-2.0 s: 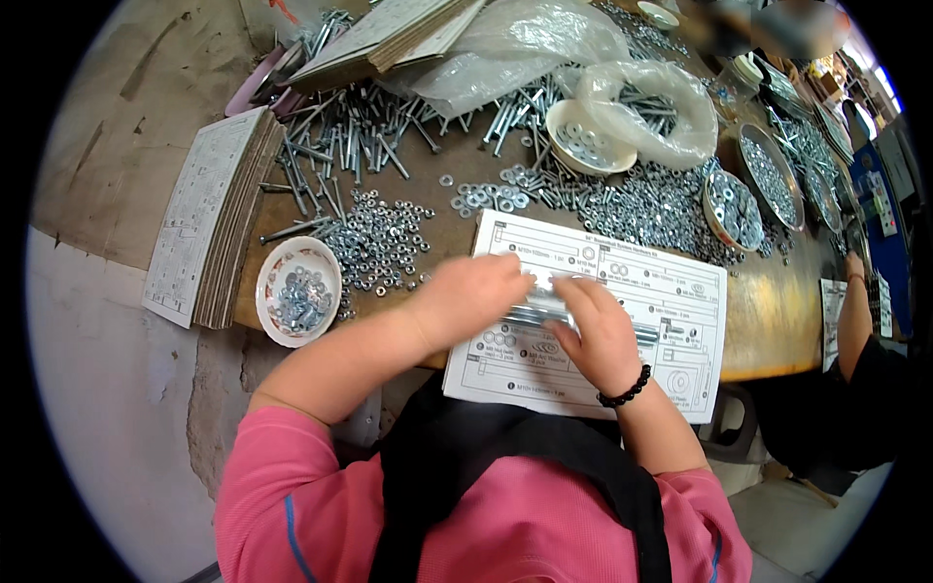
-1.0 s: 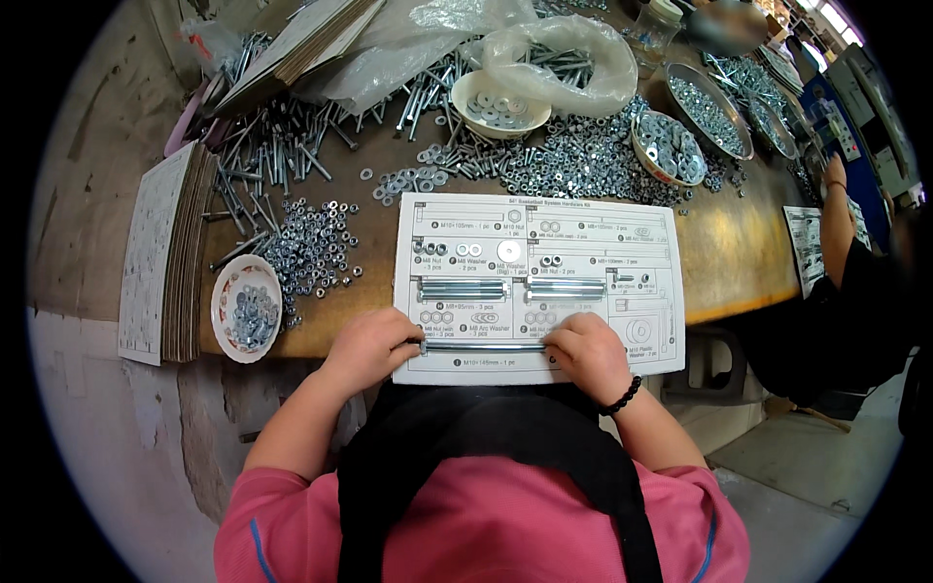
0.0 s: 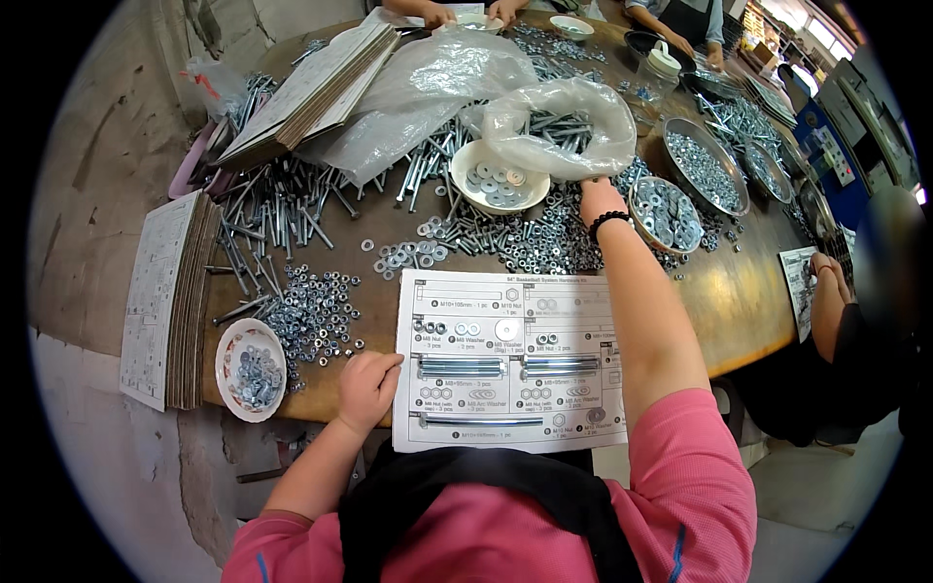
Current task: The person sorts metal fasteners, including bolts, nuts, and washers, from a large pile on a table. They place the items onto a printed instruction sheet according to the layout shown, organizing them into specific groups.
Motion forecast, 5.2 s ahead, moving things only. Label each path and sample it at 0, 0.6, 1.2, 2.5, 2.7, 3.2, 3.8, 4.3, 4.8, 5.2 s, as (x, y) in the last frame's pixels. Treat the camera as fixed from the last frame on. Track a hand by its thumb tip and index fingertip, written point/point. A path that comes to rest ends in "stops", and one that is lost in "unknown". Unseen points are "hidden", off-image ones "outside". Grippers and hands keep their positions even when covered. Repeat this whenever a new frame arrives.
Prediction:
left hand: (396, 369)/(399, 360) (396, 368)/(399, 361) (395, 369)/(399, 362) (416, 301)/(414, 272) (416, 301)/(418, 280) (410, 300)/(414, 278) (405, 292)/(411, 270) (401, 296)/(405, 275) stops
right hand: (588, 195)/(584, 188) (574, 212)/(581, 206) (570, 142)/(571, 141) (492, 278)/(493, 279) (505, 289)/(503, 287) (512, 279)/(510, 275) (562, 203)/(568, 188) (570, 198)/(566, 194) (574, 193)/(571, 190) (590, 228)/(590, 209)

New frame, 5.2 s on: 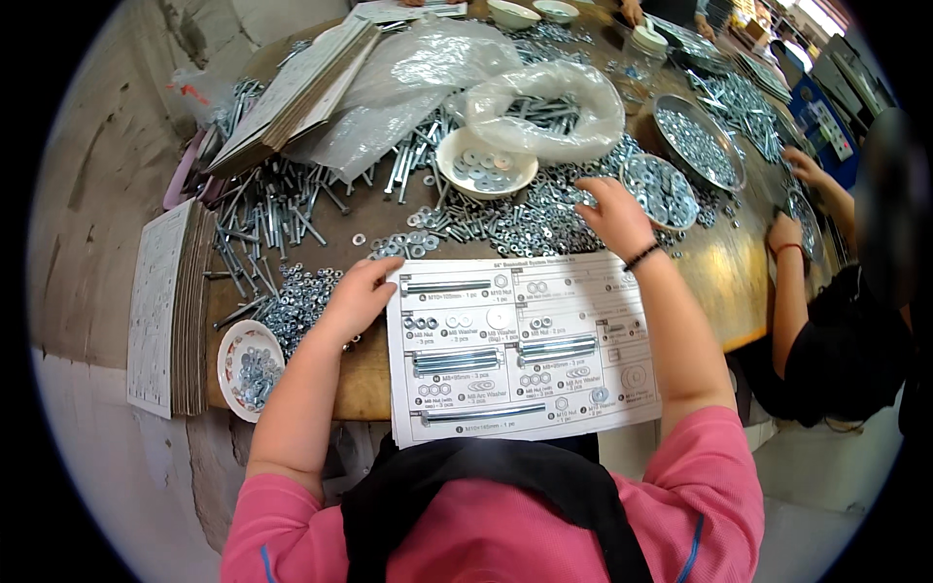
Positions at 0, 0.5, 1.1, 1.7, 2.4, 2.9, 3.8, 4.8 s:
printed instruction sheet: (525, 347) (607, 351) (679, 355) (720, 317) (738, 309) stops
small hex nut: hidden hidden hidden hidden hidden hidden (689, 235) (638, 324)
left hand: (392, 288)/(399, 262) (482, 281)/(488, 261) (594, 300)/(591, 274) (484, 337)/(485, 307) (440, 330)/(442, 303) (426, 329)/(429, 304) (397, 300)/(396, 280) (512, 275)/(518, 262)
right hand: (583, 209)/(582, 189) (754, 395)/(765, 388) (692, 411)/(685, 394) (748, 360)/(736, 347) (731, 323)/(731, 314) (720, 322)/(711, 313) (681, 249)/(686, 243) (641, 330)/(644, 326)

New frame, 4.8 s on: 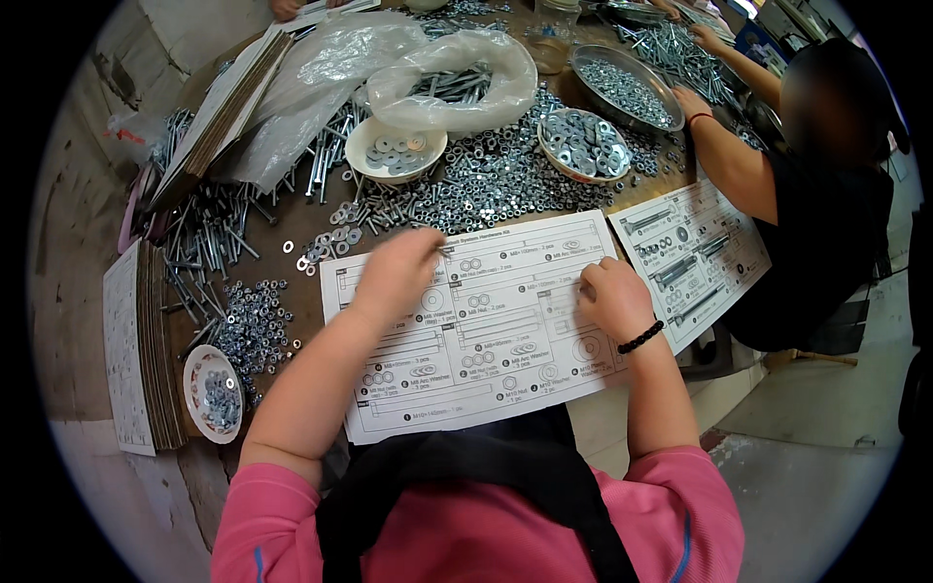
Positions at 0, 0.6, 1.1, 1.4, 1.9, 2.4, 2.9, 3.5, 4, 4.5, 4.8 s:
short steel bolt: (442, 249) (561, 298) stops
large hex nut: hidden hidden hidden hidden hidden (445, 193) (433, 257) stops
large hex nut: hidden hidden hidden hidden hidden hidden (447, 247) (511, 376) (503, 386) stops
left hand: (433, 256)/(438, 242) (549, 311)/(545, 299) (446, 318)/(443, 279) (416, 328)/(412, 284) (418, 328)/(415, 285) (419, 326)/(415, 284) (416, 319)/(412, 280) (439, 264)/(435, 253) (438, 271)/(437, 255) stops
right hand: (586, 291)/(590, 286) (598, 290)/(602, 280) (553, 227)/(554, 221) (496, 175)/(497, 169) (491, 160)/(485, 153) (448, 205)/(447, 187) (445, 257)/(445, 241) (516, 384)/(512, 367) (510, 391)/(509, 381) (521, 384)/(517, 361) (533, 384)/(528, 357)

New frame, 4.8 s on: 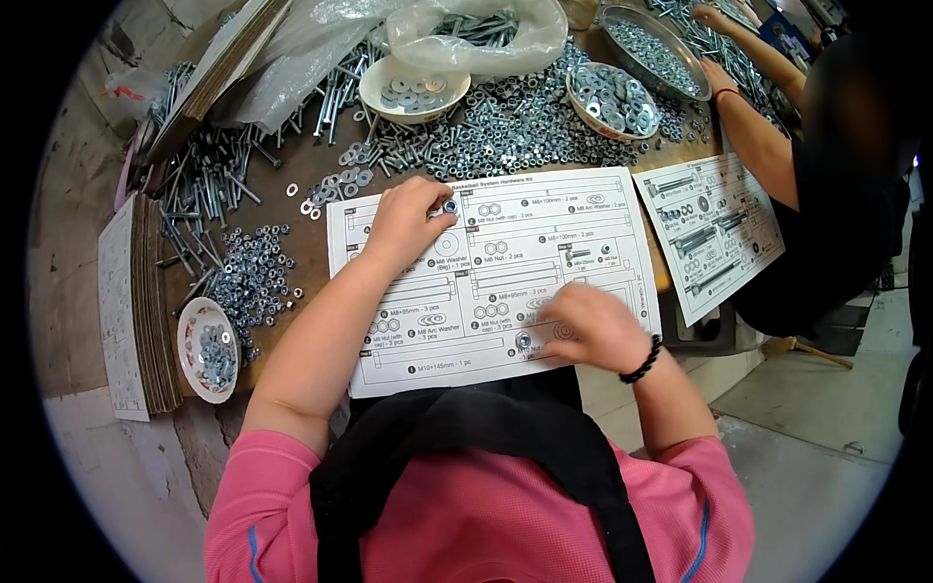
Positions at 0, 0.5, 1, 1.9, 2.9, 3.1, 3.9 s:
large flat washer: hidden hidden (592, 82) (564, 329) (566, 333) hidden hidden
bunch of long bolts: hidden hidden hidden hidden hidden (330, 110) (347, 168)
left hand: (449, 220)/(446, 196) (450, 223)/(444, 204) (450, 224)/(445, 203) (449, 222)/(443, 196) (325, 150)/(313, 141) (346, 124)/(320, 122) (335, 205)/(326, 202)
right hand: (548, 343)/(545, 314) (578, 216)/(576, 199) (588, 93)/(600, 81) (565, 342)/(574, 330) (505, 290)/(510, 273) (486, 299)/(492, 284) (451, 281)/(453, 254)

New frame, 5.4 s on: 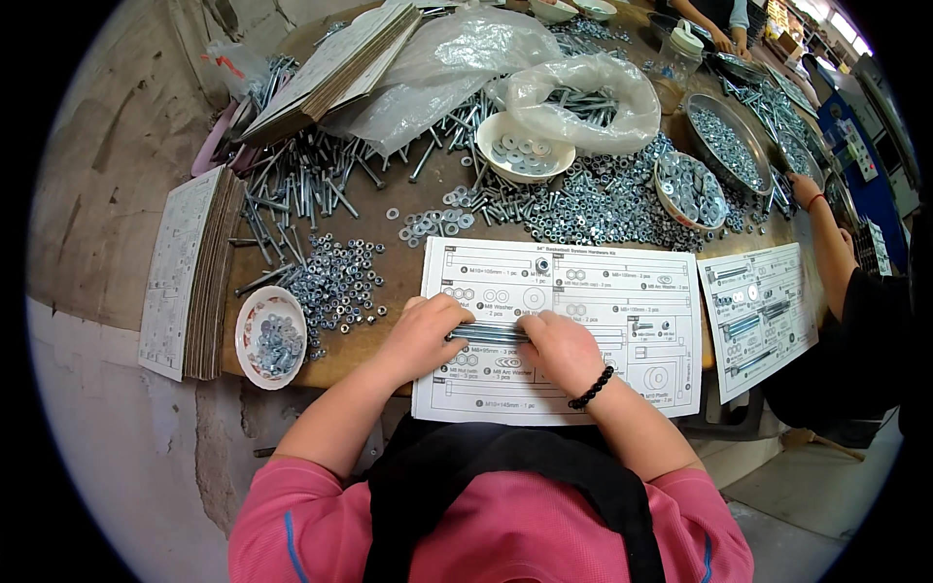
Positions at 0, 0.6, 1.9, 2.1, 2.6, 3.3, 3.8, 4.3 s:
bunch of long bolts: hidden hidden (377, 154) (375, 153) (416, 190) (569, 324) (598, 330) (594, 333)
left hand: (461, 345)/(470, 320) (415, 192)/(401, 174) (377, 165)/(373, 149) (371, 165)/(367, 149) (397, 180)/(402, 170) (532, 323)/(544, 311) (562, 341)/(567, 330) (558, 349)/(568, 328)
right hand: (523, 350)/(523, 325) (531, 355)/(530, 333) (518, 352)/(516, 330) (517, 354)/(517, 332) (519, 327)/(521, 287) (597, 342)/(592, 321) (642, 345)/(643, 334) (616, 350)/(623, 331)

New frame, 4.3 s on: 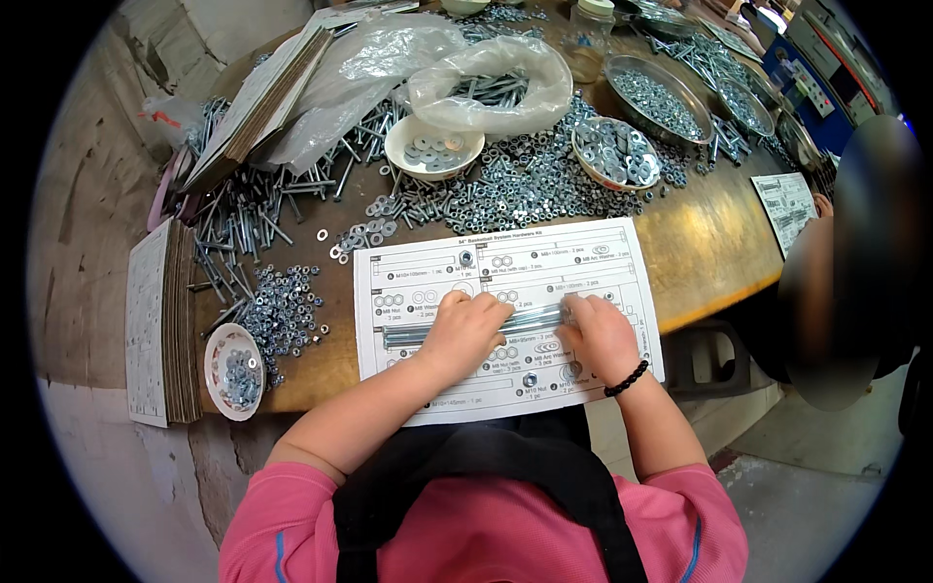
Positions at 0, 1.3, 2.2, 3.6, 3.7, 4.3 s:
bunch of long bolts: (535, 318) (498, 330) stops
pair of hex nuts: hidden hidden (342, 326) (348, 307) (371, 277) (508, 292)
left hand: (501, 339)/(507, 316) (336, 298)/(301, 271) (325, 359)/(311, 339) (337, 362)/(325, 346) (336, 364)/(323, 347) (326, 359)/(315, 343)
right hand: (562, 331)/(566, 310) (428, 343)/(416, 322) (360, 336)/(350, 320) (370, 302)/(361, 293) (380, 287)/(367, 276) (517, 296)/(512, 290)

